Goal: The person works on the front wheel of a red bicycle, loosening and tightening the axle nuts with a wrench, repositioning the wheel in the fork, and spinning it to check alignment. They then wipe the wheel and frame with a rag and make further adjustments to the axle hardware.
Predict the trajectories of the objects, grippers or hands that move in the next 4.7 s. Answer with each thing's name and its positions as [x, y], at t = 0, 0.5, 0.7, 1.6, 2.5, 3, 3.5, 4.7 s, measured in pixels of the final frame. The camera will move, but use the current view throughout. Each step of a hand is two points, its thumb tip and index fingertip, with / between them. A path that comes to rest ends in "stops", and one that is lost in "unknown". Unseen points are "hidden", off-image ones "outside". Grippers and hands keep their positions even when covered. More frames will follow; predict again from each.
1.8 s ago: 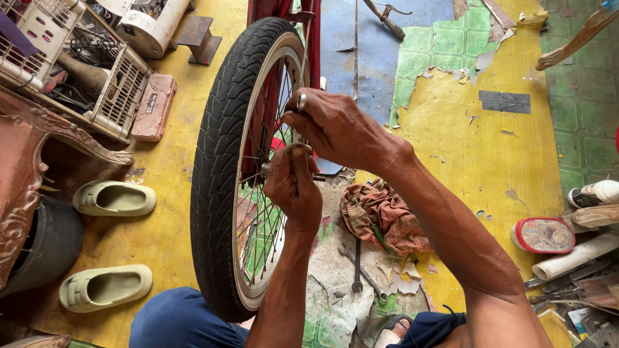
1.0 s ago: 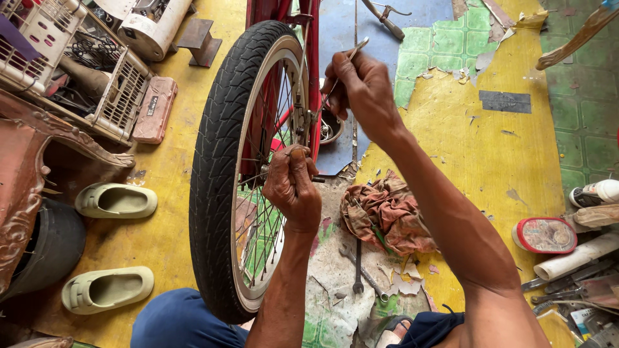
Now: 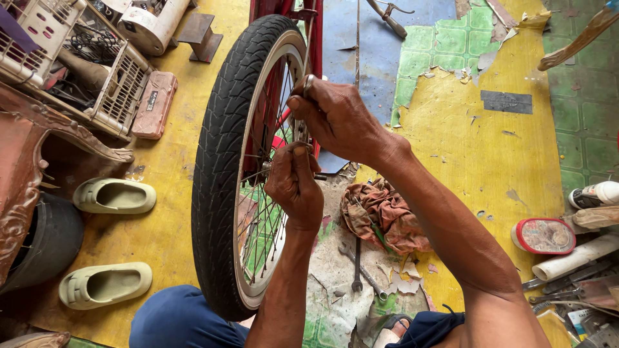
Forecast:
silver combination wrench: [307, 95] [323, 94] [342, 76] [321, 89] [298, 91] [321, 82] [310, 85] [309, 72]
right hand: [291, 102]/[303, 104] [325, 68]/[318, 85] [344, 54]/[335, 73] [318, 64]/[312, 81] [288, 95]/[298, 104] [316, 61]/[310, 80] [297, 90]/[303, 94] [302, 59]/[295, 76]

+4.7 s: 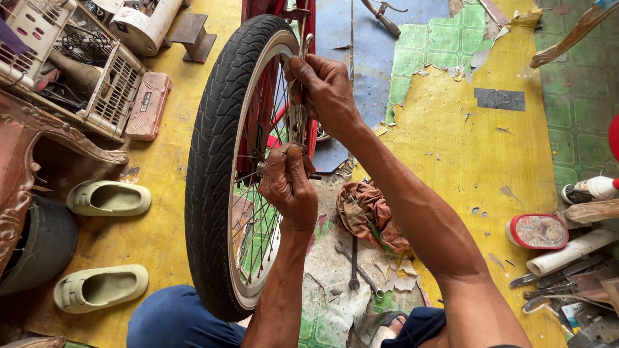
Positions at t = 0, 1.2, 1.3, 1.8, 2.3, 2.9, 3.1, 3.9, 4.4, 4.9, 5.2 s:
bicycle wheel with black tire: [243, 168] [247, 180] [250, 178] [241, 173] [241, 173] [246, 169] [245, 170] [244, 169] [243, 167] [243, 162] [243, 161]
silver combination wrench: [302, 72] [374, 160] [369, 158] [367, 153] [345, 84] [320, 88] [319, 88] [318, 95] [316, 94] [316, 86] [318, 85]
left hand: [291, 148]/[300, 149] [251, 138]/[191, 108] [242, 155]/[193, 141] [222, 190]/[172, 167] [333, 220]/[306, 182] [293, 163]/[290, 156] [294, 161]/[286, 149] [295, 166]/[289, 147] [293, 150]/[291, 140] stops
right hand: [295, 59]/[288, 77] [376, 168]/[384, 171] [370, 166]/[380, 169] [364, 161]/[376, 163] [347, 62]/[341, 76] [324, 62]/[318, 80] [324, 64]/[316, 79] [322, 72]/[318, 86] [318, 70]/[313, 85] [314, 64]/[309, 80] [316, 63]/[311, 80]

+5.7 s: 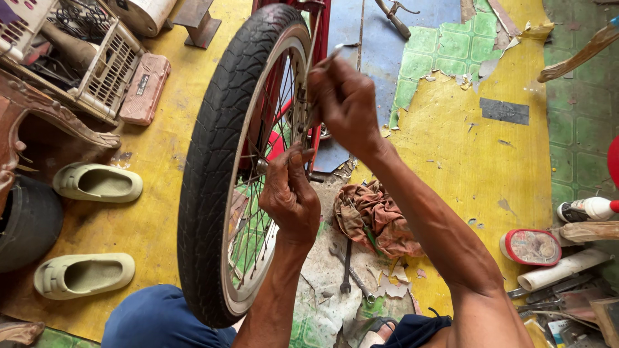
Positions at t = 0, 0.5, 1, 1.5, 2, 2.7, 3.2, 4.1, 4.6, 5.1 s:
bicycle wheel with black tire: [244, 164] [243, 166] [243, 167] [242, 170] [246, 171] [243, 169] [243, 169] [245, 171] [244, 175] [231, 195]
silver combination wrench: [324, 72] [350, 71] [326, 95] [305, 67] [298, 88] [339, 80] [328, 91] [322, 73] [325, 103] [306, 134]
left hand: [295, 155]/[299, 145] [296, 158]/[298, 149] [300, 161]/[301, 149] [299, 162]/[298, 150] [297, 162]/[296, 151] [296, 160]/[296, 148] [296, 161]/[296, 146] [295, 162]/[295, 152] [306, 178]/[296, 161] [215, 212]/[170, 175]
right hand: [315, 76]/[314, 89] [337, 70]/[338, 83] [317, 98]/[315, 99] [300, 69]/[286, 76] [293, 74]/[280, 88] [329, 75]/[328, 79] [322, 82]/[321, 84] [316, 59]/[314, 78] [323, 105]/[320, 114] [305, 130]/[312, 133]

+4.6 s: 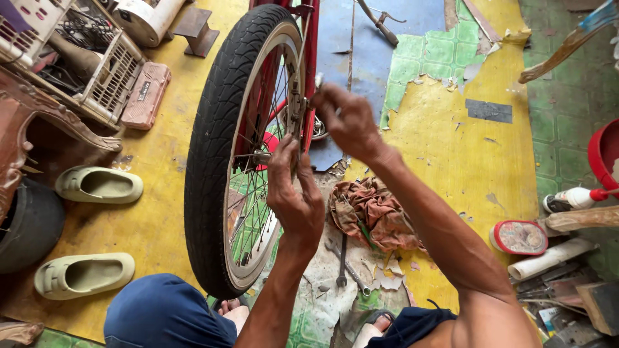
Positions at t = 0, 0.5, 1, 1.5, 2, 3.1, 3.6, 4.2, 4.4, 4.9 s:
bicycle wheel with black tire: [245, 153] [237, 146] [235, 143] [234, 146] [229, 148] [229, 146] [234, 143] [242, 143] stops
silver combination wrench: [317, 92] [300, 120] [324, 61] [320, 87] [291, 105] [254, 106] [253, 104] [262, 77] [268, 61] [267, 45]
left hand: [301, 155]/[292, 140] [223, 162]/[187, 125] [235, 137]/[192, 77] [209, 140]/[186, 103] [189, 147]/[194, 104] [200, 150]/[200, 111] [202, 149]/[204, 113] [204, 153]/[203, 116] [202, 151]/[199, 113] [205, 152]/[202, 120]
right hand: [316, 94]/[314, 103] [300, 118]/[306, 120] [337, 83]/[335, 81] [323, 91]/[319, 95] [292, 114]/[292, 107] [285, 116]/[281, 105] [294, 111]/[284, 100] [306, 84]/[304, 88] [303, 73]/[305, 79] [302, 58]/[299, 72]

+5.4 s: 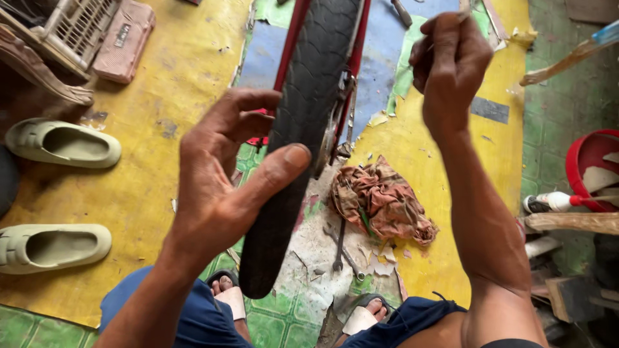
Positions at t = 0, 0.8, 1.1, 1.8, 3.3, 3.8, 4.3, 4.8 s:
silver combination wrench: [445, 34] [306, 217] stops
dirty reddish-brown rag: [381, 204] [381, 199] [395, 197] [407, 190] [377, 193] stops
left hand: [303, 155]/[288, 105] [404, 248]/[391, 222] [392, 184]/[393, 180] [478, 262]/[485, 226] [154, 36]/[168, 33] [160, 35]/[171, 34] stops
right hand: [422, 37]/[407, 46] [403, 187]/[405, 189] [401, 179]/[401, 178] [436, 141]/[433, 126] outside outside outside outside

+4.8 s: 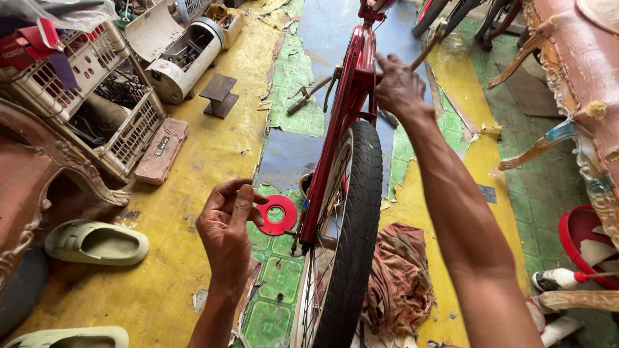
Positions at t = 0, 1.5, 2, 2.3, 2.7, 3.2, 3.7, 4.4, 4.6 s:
bicycle pedal and crank arm: [385, 75] [415, 93] stops
left hand: [247, 189]/[252, 183] [291, 233]/[286, 233] stops
right hand: [368, 74]/[377, 59] [374, 211]/[384, 191] [366, 221]/[378, 190] [361, 221]/[375, 190] [361, 220]/[374, 191] [362, 218]/[372, 192] [363, 217]/[373, 191] [374, 200]/[381, 180] [418, 131]/[428, 117]

